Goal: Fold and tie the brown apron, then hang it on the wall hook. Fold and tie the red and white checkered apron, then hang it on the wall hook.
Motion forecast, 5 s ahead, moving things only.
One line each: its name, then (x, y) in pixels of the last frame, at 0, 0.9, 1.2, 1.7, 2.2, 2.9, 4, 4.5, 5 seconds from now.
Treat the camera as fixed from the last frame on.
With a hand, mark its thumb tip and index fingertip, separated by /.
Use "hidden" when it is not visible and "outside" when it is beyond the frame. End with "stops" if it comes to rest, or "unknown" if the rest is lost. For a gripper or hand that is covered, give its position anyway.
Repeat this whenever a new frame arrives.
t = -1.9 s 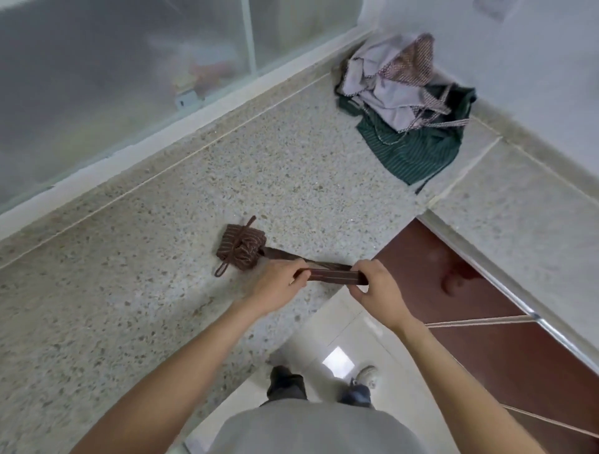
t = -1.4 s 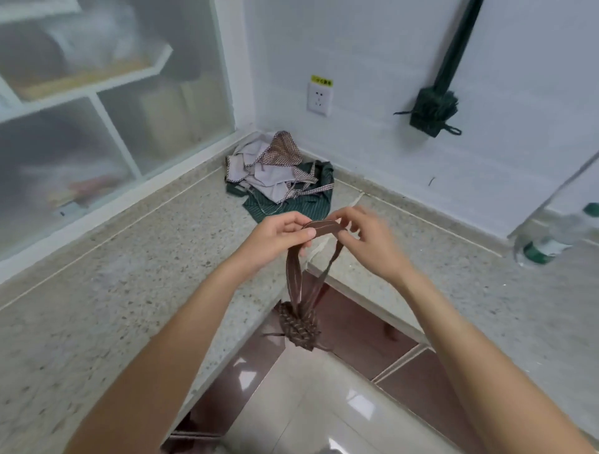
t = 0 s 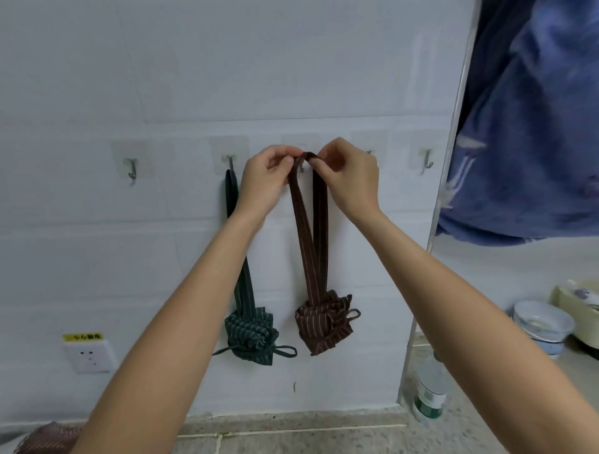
brown striped apron: (322, 316) (310, 325) (313, 334) (312, 329) (314, 342) hidden hidden hidden hidden
red and white checkered apron: (42, 440) (42, 440) (42, 440) (42, 440) (42, 440) outside outside outside outside
left hand: (288, 159)/(301, 154) (302, 308)/(291, 287) (306, 327)/(301, 301) (303, 324)/(290, 286) outside outside outside outside unknown
right hand: (313, 157)/(320, 161) (304, 335)/(317, 303) (318, 332)/(324, 321) (318, 331)/(329, 311) outside/(246, 452) outside outside outside unknown

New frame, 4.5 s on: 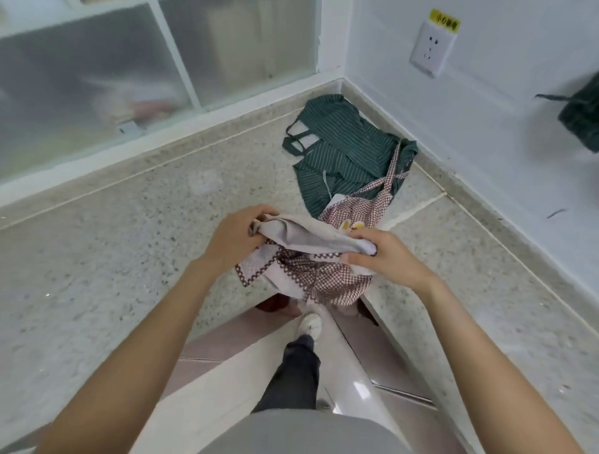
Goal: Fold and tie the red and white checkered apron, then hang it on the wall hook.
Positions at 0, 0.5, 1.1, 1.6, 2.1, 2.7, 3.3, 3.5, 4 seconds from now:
red and white checkered apron: (314, 255) (237, 307) (192, 304) (227, 296) (194, 298) (171, 425) (264, 337) (282, 289) (289, 260)
left hand: (261, 237)/(277, 217) (180, 305)/(184, 292) (156, 328)/(139, 335) (158, 310)/(152, 315) (119, 316)/(127, 312) (176, 412)/(145, 334) (259, 305)/(255, 293) (275, 257)/(269, 250) (276, 240)/(268, 229)
right hand: (340, 258)/(341, 250) (271, 303)/(282, 319) (177, 358)/(178, 337) (264, 261)/(237, 243) (251, 259)/(252, 251) (213, 398)/(204, 384) (326, 279)/(319, 271) (356, 210)/(352, 205) (351, 178)/(351, 165)

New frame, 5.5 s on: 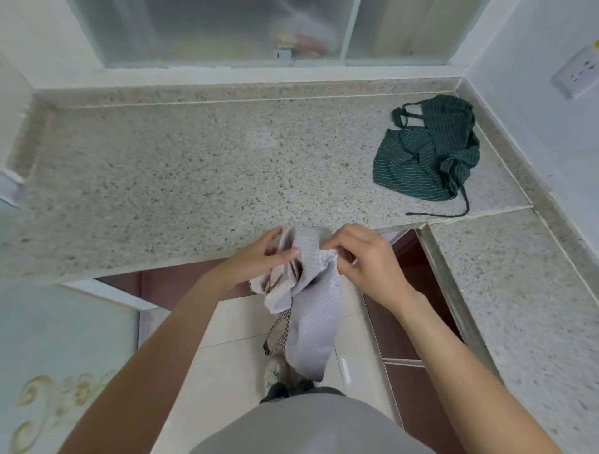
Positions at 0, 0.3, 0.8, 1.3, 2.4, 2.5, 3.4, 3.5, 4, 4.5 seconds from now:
red and white checkered apron: (304, 292) (315, 288) (306, 276) (298, 286) (319, 276) (310, 275) (259, 229) (252, 217) (206, 180) (213, 176)
left hand: (304, 252)/(289, 227) (300, 235)/(300, 235) (303, 245)/(318, 237) (299, 254)/(312, 249) (304, 223)/(305, 238) (286, 216)/(291, 230) (145, 186)/(145, 189) (135, 162)/(131, 168) (108, 86)/(101, 95) (142, 109)/(137, 103)
right hand: (340, 249)/(327, 245) (355, 268)/(339, 263) (325, 234)/(319, 231) (313, 201)/(315, 203) (337, 251)/(362, 250) (348, 260)/(368, 257) (324, 142)/(328, 150) (319, 130)/(319, 138) (263, 77)/(265, 82) (259, 111)/(261, 96)

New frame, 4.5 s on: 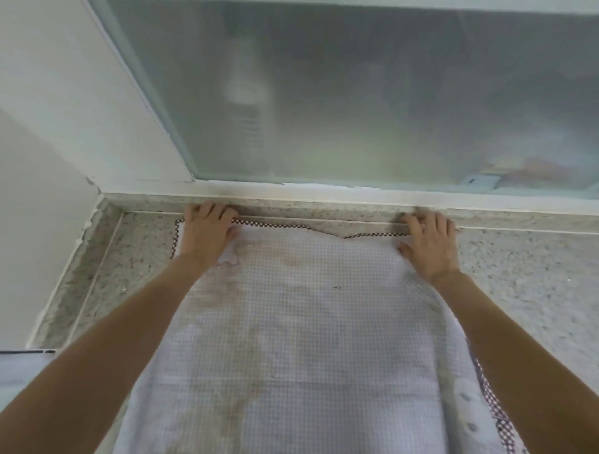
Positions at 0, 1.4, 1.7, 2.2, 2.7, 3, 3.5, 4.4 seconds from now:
red and white checkered apron: (314, 342) (315, 347) (343, 353) (376, 358) (317, 335) (293, 323) (293, 323) (300, 352)
left hand: (232, 230)/(228, 221) (474, 359)/(487, 353) (494, 389)/(492, 383) (545, 327)/(545, 315) (476, 447)/(485, 375) (481, 440)/(488, 380) outside outside
right hand: (405, 251)/(413, 227) (493, 447)/(523, 432) (546, 436)/(550, 434) outside outside outside outside outside

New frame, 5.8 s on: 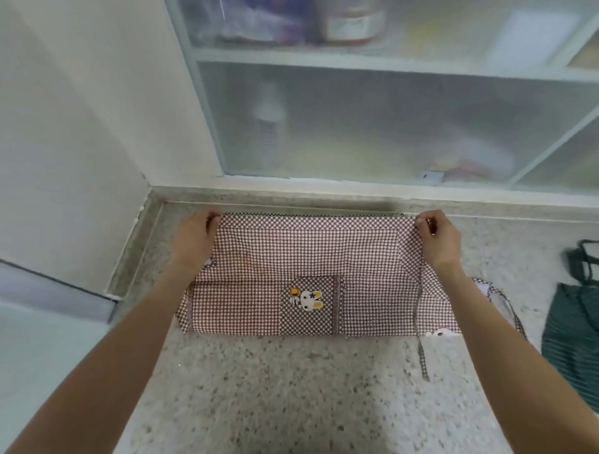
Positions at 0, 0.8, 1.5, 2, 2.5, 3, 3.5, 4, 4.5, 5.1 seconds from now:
red and white checkered apron: (318, 276) (315, 286) (322, 265) (310, 265) (307, 262) (310, 260) (313, 262) (332, 267) (344, 266) (349, 267)
left hand: (215, 216)/(216, 214) (239, 212)/(237, 213) (192, 304)/(178, 303) (181, 312)/(180, 297) (197, 270)/(200, 264) (212, 236)/(204, 222) (320, 270)/(317, 245) (383, 301)/(377, 276) (426, 319)/(414, 296) (427, 316)/(414, 297)
right hand: (421, 219)/(418, 219) (384, 215)/(390, 214) (247, 304)/(249, 281) (250, 310)/(249, 282) (258, 281)/(259, 262) (271, 268)/(272, 253) (381, 293)/(396, 291) (452, 274)/(450, 277) (453, 309)/(467, 295) (502, 282)/(497, 274)

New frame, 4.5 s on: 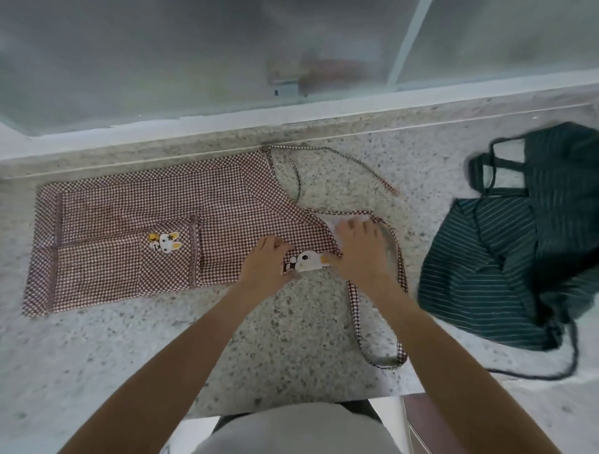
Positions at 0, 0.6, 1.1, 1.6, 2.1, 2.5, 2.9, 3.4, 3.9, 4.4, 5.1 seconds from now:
red and white checkered apron: (192, 229) (203, 227) (201, 227) (201, 229) (201, 229) (189, 245) (173, 268) (190, 247) (191, 246) (183, 248) (176, 253)
left hand: (297, 269)/(289, 244) (299, 265)/(290, 245) (299, 264)/(291, 244) (284, 281)/(283, 268) (144, 313)/(138, 290) (91, 312)/(100, 304) (37, 304)/(52, 299) (61, 245)/(68, 241) (66, 246)/(71, 242) (102, 248)/(106, 237) (217, 272)/(221, 261)
right hand: (326, 254)/(344, 234) (385, 213)/(382, 204) (373, 212)/(366, 210) (348, 233)/(343, 227) (204, 299)/(197, 286) (185, 302)/(195, 298) (178, 284)/(188, 276) (181, 210)/(191, 208) (186, 209)/(195, 205) (194, 221)/(198, 208) (320, 271)/(328, 264)

